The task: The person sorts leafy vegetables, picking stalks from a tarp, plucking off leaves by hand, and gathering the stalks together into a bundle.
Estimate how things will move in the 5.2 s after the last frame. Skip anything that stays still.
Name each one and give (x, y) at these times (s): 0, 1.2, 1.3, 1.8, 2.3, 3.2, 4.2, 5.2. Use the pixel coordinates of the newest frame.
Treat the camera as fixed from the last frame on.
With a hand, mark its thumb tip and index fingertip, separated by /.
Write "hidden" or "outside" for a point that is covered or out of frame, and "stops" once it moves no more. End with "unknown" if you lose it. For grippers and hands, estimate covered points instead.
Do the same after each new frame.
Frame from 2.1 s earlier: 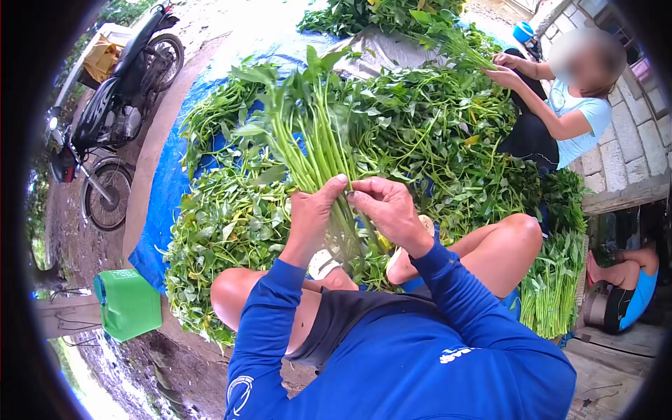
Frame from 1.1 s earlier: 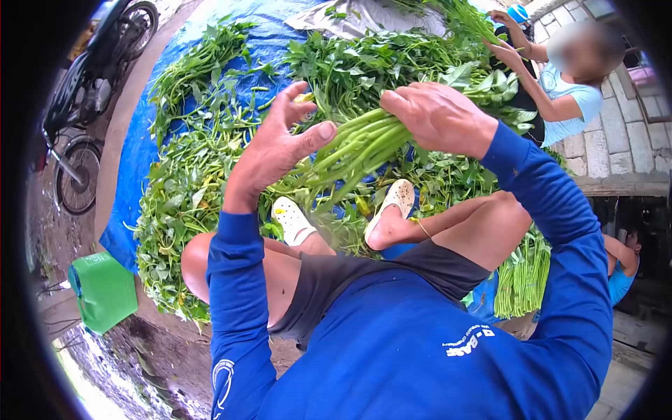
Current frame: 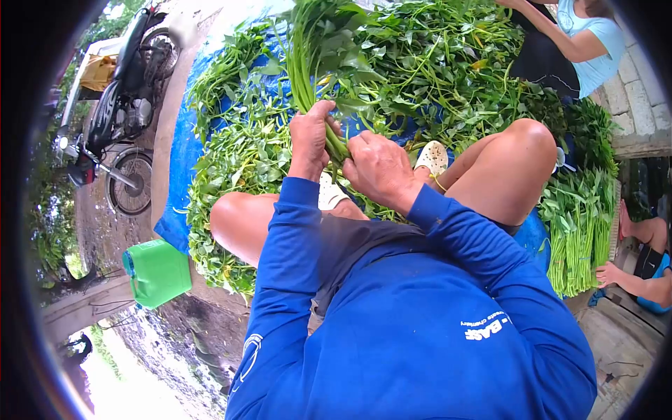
bundle of leafy green stalks: (308, 84) (222, 111) (220, 120) (241, 139) (188, 167) (218, 150) (311, 137) (284, 121)
left hand: (333, 101)/(331, 109) (250, 103)/(247, 113) (247, 112)/(243, 122) (265, 137)/(266, 144) (207, 153)/(210, 160) (236, 142)/(238, 148) (334, 143)/(335, 147) (304, 122)/(303, 129)
right hand: (349, 158)/(358, 153) (380, 220)/(383, 213) (361, 211)/(364, 198) (298, 173)/(290, 164) (364, 203)/(364, 202) (329, 95)/(327, 95) (337, 156)/(336, 152) (354, 107)/(361, 110)

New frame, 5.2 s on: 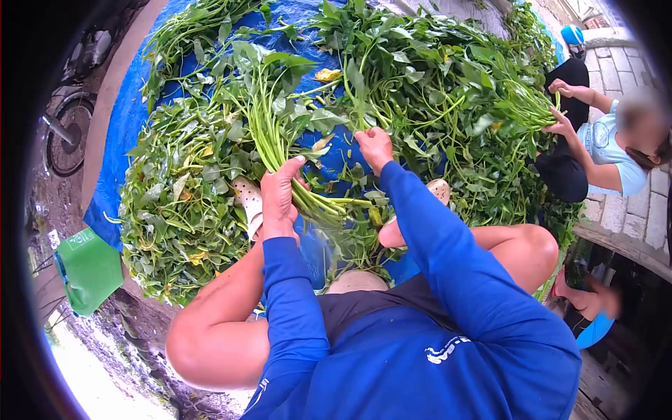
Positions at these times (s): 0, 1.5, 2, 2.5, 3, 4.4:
bundle of leafy green stalks: (271, 145) (307, 180) (291, 175) (242, 178) (221, 218) (230, 222)
left hand: (300, 157)/(295, 166) (329, 188)/(333, 193) (321, 176)/(320, 185) (272, 191)/(274, 195) (258, 233)/(262, 216) (252, 223)/(252, 232)
right hand: (358, 133)/(362, 137) (329, 212)/(326, 205) (349, 238)/(356, 239) (408, 254)/(413, 243) (426, 210)/(418, 215) (356, 267)/(364, 273)

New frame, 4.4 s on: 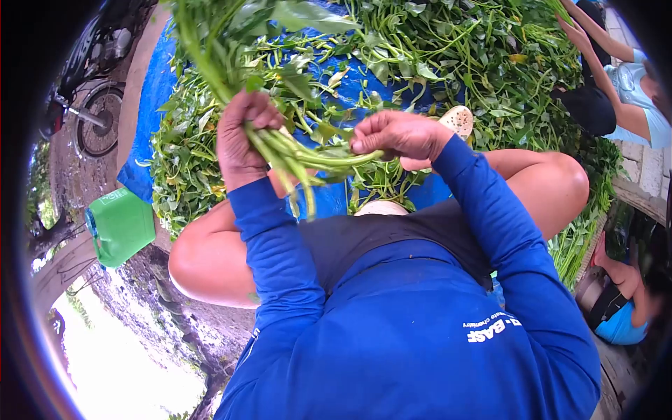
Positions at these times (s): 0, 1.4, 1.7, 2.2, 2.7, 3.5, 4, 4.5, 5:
bundle of leafy green stalks: (226, 89) (72, 214) (77, 196) (76, 170) (196, 72) (254, 79) (271, 51) (268, 47) (271, 39)
loose leaf and stem scraps: (382, 178) (186, 132) hidden hidden hidden hidden hidden hidden hidden
leafy green stalk: hidden hidden hidden hidden (342, 3) (358, 35) (358, 26) (365, 19) hidden
handful of leafy greens: hidden hidden hidden hidden hidden (378, 16) (381, 16) (387, 17) outside
left hand: (244, 91)/(245, 102) (76, 200)/(82, 216) (84, 199)/(88, 186) (89, 166)/(94, 166) (230, 78)/(228, 89) (282, 78)/(285, 86) (298, 50)/(297, 59) (298, 48)/(299, 56) (307, 40)/(309, 50)
right hand: (352, 145)/(361, 154) (185, 130)/(202, 116) (324, 39)/(323, 35) (309, 34)/(311, 39) (364, 57)/(359, 44) (352, 62)/(369, 48) (382, 54)/(403, 24) (390, 48)/(401, 34) outside

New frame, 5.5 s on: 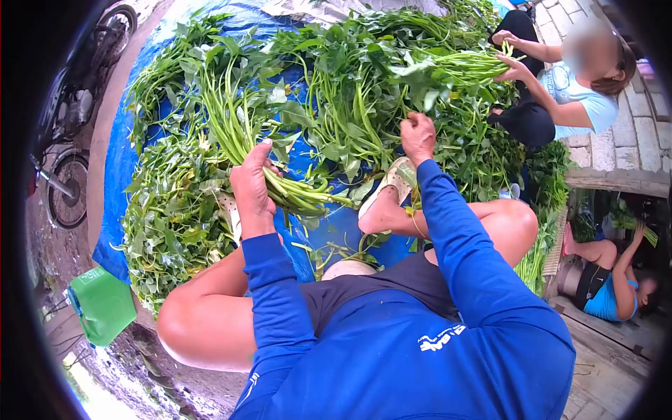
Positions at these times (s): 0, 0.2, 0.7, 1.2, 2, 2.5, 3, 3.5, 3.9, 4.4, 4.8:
bundle of leafy green stalks: (237, 142) (235, 137) (241, 141) (250, 151) (286, 177) (282, 175) (251, 163) (272, 163) (278, 165) (287, 166) (289, 166)
leafy green stalk: hidden (365, 110) (416, 82) (439, 79) (306, 192) hidden hidden hidden hidden hidden hidden
left hand: (265, 141)/(266, 147) (264, 139)/(265, 146) (269, 139)/(270, 148) (281, 159)/(284, 165) (292, 181)/(306, 188) (303, 178)/(304, 184) (270, 172)/(272, 177) (294, 189)/(296, 186) (303, 192)/(303, 187) (314, 194)/(311, 192) (318, 194)/(311, 192)
right hand: (406, 119)/(408, 118) (370, 117)/(377, 115) (418, 72)/(410, 71) (446, 99)/(441, 94) (314, 201)/(315, 203) (314, 217)/(314, 215) (388, 261)/(386, 258) (295, 169)/(294, 162) (304, 171)/(304, 168) (310, 170)/(315, 171) (339, 119)/(346, 106)

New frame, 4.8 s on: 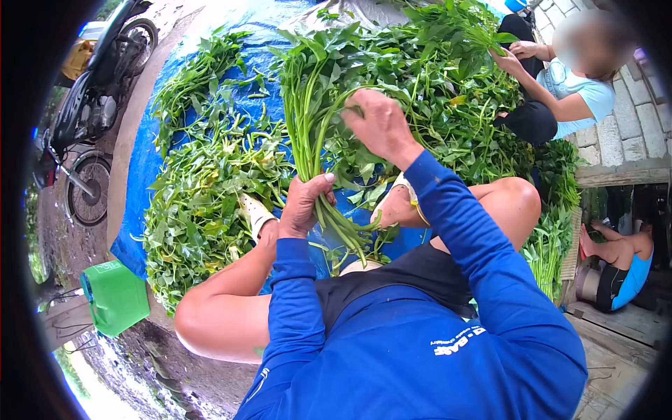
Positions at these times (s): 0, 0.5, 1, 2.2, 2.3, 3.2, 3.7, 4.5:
bundle of leafy green stalks: (307, 152) (310, 154) (256, 151) (293, 167) (294, 170) (310, 179) (274, 160) (222, 173)
leafy green stalk: hidden hidden hidden (346, 59) (320, 84) (321, 181) hidden hidden
left hand: (331, 177)/(326, 177) (333, 179)/(327, 181) (277, 161)/(273, 167) (310, 168)/(312, 176) (310, 171)/(312, 180) (329, 185)/(330, 190) (297, 158)/(297, 169) (243, 164)/(242, 171)
right hand: (349, 111)/(354, 100) (331, 116)/(336, 115) (350, 191)/(352, 182) (376, 95)/(372, 87) (345, 116)/(343, 108) (326, 203)/(328, 206) (327, 160)/(326, 150) (361, 237)/(365, 233)

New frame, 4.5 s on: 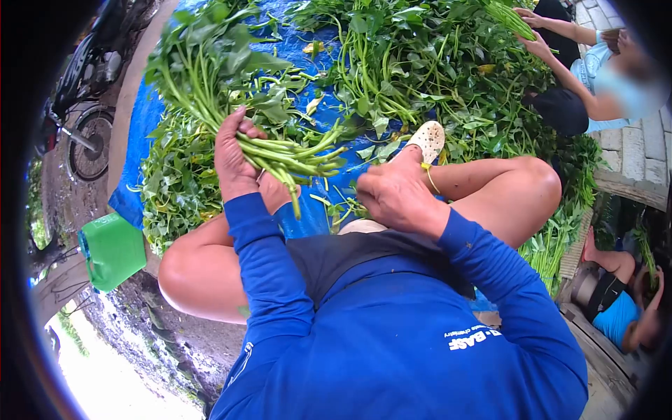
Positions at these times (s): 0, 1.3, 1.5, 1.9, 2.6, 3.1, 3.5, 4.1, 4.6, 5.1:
bundle of leafy green stalks: (215, 118) (275, 98) (281, 102) (286, 102) (320, 133) (270, 103) (279, 97) (284, 106) (286, 107) (290, 110)
long leafy green stalk: hidden (412, 8) (418, 7) (400, 17) (335, 139) hidden hidden hidden hidden hidden
long leafy green stalk: hidden hidden hidden hidden hidden (366, 56) (377, 37) (429, 39) (412, 51) (395, 58)
left hand: (240, 108)/(238, 116) (302, 100)/(302, 108) (307, 105)/(306, 114) (312, 106)/(312, 115) (341, 134)/(348, 138) (297, 108)/(297, 114) (304, 101)/(305, 105) (310, 110)/(311, 113) (310, 117)/(311, 119) (316, 114)/(314, 119)
right hand: (364, 197)/(370, 193) (423, 26)/(416, 27) (431, 29)/(420, 26) (411, 49)/(406, 44) (338, 151)/(338, 150) (362, 78)/(365, 78) (377, 57)/(377, 58) (430, 44)/(427, 42) (416, 55)/(411, 54) (401, 64)/(395, 57)

